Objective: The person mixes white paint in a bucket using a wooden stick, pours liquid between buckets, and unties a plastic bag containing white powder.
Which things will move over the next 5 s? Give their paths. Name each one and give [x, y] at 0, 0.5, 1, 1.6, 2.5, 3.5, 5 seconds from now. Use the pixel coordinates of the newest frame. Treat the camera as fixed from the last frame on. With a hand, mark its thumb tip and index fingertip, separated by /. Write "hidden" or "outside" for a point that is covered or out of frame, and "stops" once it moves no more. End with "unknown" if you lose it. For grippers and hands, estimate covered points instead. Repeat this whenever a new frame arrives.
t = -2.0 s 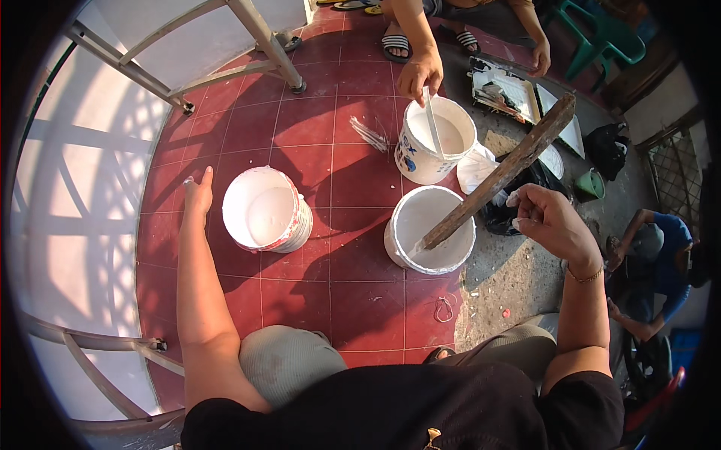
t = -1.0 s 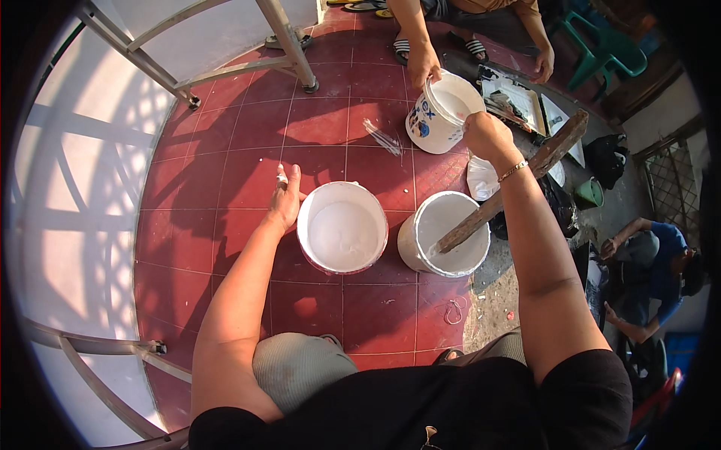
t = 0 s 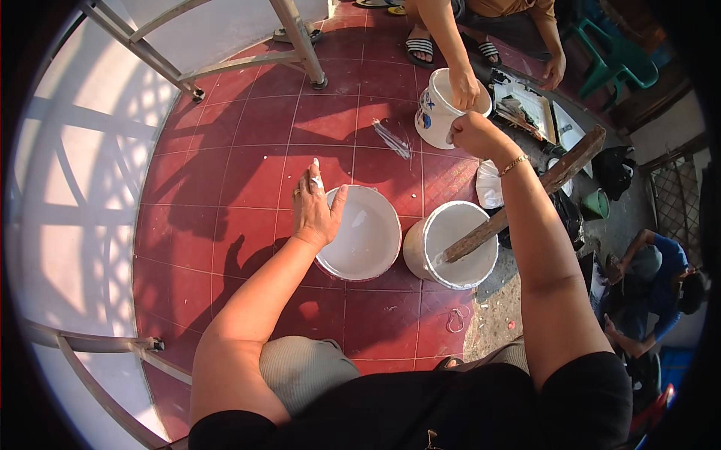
left hand: [351, 187]/[317, 158] [366, 204]/[333, 158] [359, 207]/[345, 178] [352, 212]/[328, 166] [349, 208]/[326, 168] [351, 211]/[331, 173] [465, 166]/[460, 164]
right hand: [463, 137]/[463, 138] [388, 178]/[382, 151] [344, 198]/[343, 147] [385, 206]/[378, 197] [463, 144]/[461, 146] [447, 160]/[447, 161] [454, 148]/[455, 151]

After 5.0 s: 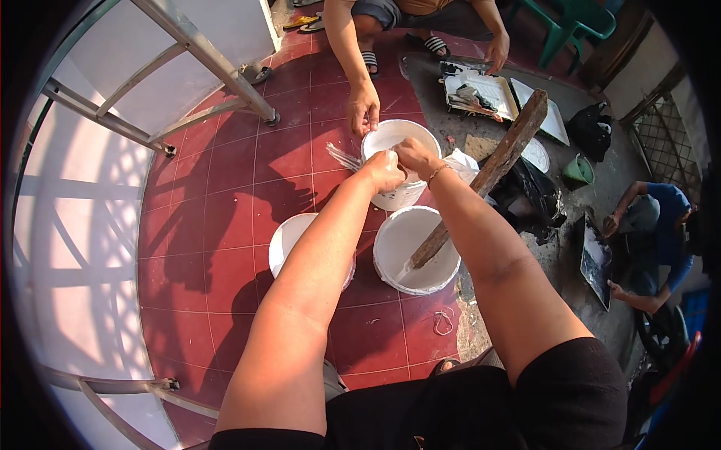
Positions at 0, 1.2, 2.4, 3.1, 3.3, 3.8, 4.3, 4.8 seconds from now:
white paint bucket with red label: [306, 252] [306, 252] [306, 252] [306, 252] [306, 252] [308, 259] [311, 263] [334, 264]
long wooden stirring stick: [484, 182] [484, 182] [484, 182] [490, 112] [532, 112] [531, 180] [414, 217] [435, 199]
left hand: [400, 172]/[397, 171] [403, 189]/[407, 162] [285, 212]/[280, 198] [276, 222]/[271, 206] [261, 231]/[256, 219] [283, 237]/[288, 232] [283, 257]/[298, 240] [307, 258]/[320, 240]
right hand: [388, 157]/[392, 159] [378, 144]/[386, 147] [516, 125]/[517, 129] [483, 118]/[486, 116] [520, 107]/[520, 111] [645, 119]/[630, 102] [326, 253]/[324, 239] [359, 255]/[356, 241]

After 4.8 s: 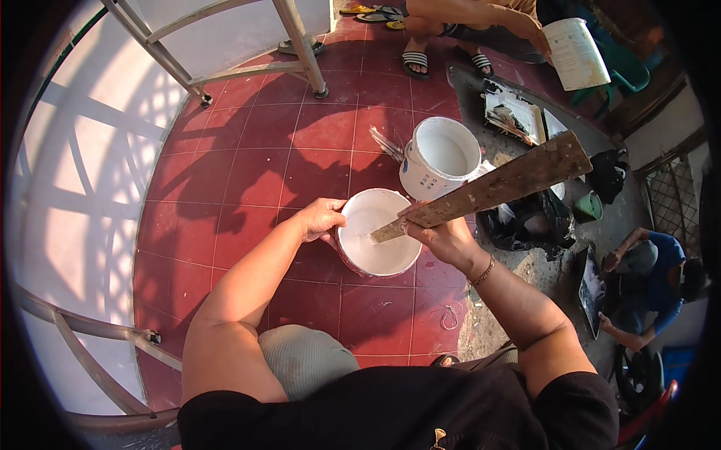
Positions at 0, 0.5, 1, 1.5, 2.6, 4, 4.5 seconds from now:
long wooden stirring stick: [482, 192] [484, 159] [465, 142] [424, 136] [459, 162] [461, 139] [381, 113]
right hand: [407, 227]/[406, 214] [421, 217]/[420, 209] [408, 195]/[409, 198] [375, 201]/[376, 200] [388, 213]/[386, 212] [411, 194]/[412, 199] [356, 187]/[361, 190]

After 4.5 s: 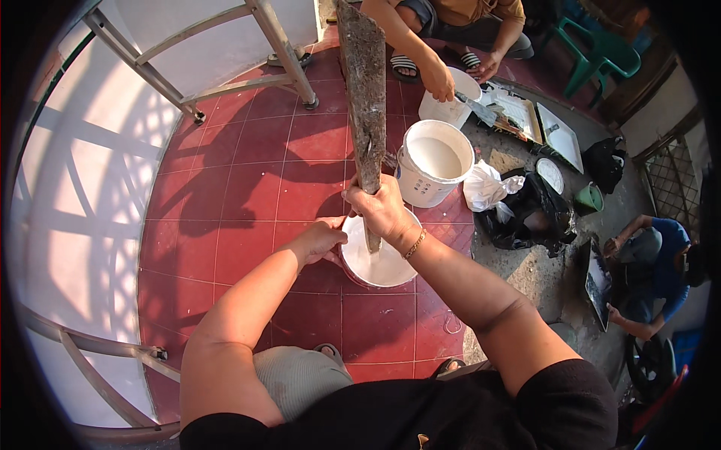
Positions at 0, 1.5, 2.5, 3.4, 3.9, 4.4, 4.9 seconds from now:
white paint bucket with red label: [381, 247] [417, 242] stops
long wooden stirring stick: [367, 121] [486, 159] [492, 147] [471, 149] [475, 155] [465, 156] [473, 135]
left hand: [347, 240]/[358, 224] [391, 237]/[397, 220] stops
right hand: [346, 198]/[353, 201] [443, 192]/[447, 204] [448, 173]/[451, 193] [426, 173]/[429, 193] [430, 183]/[434, 203] [423, 192]/[429, 215] [424, 169]/[427, 186]

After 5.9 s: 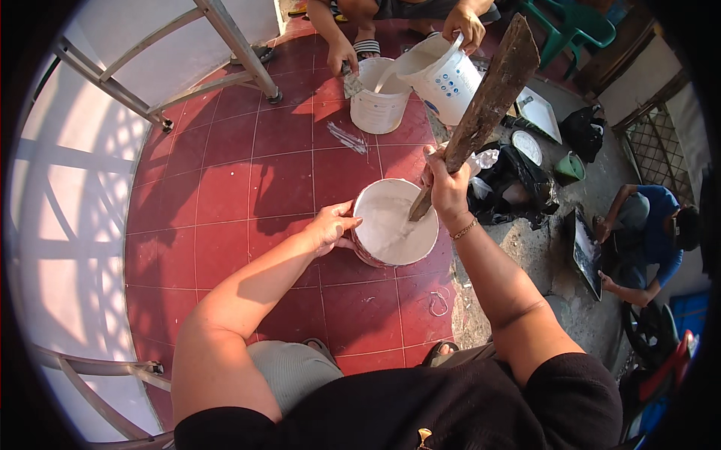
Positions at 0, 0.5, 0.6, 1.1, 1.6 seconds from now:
long wooden stirring stick: [475, 120] [469, 118] [464, 113] [460, 113] [456, 112]
right hand: [423, 150]/[428, 169] [417, 151]/[422, 170] [408, 145]/[414, 164] stops

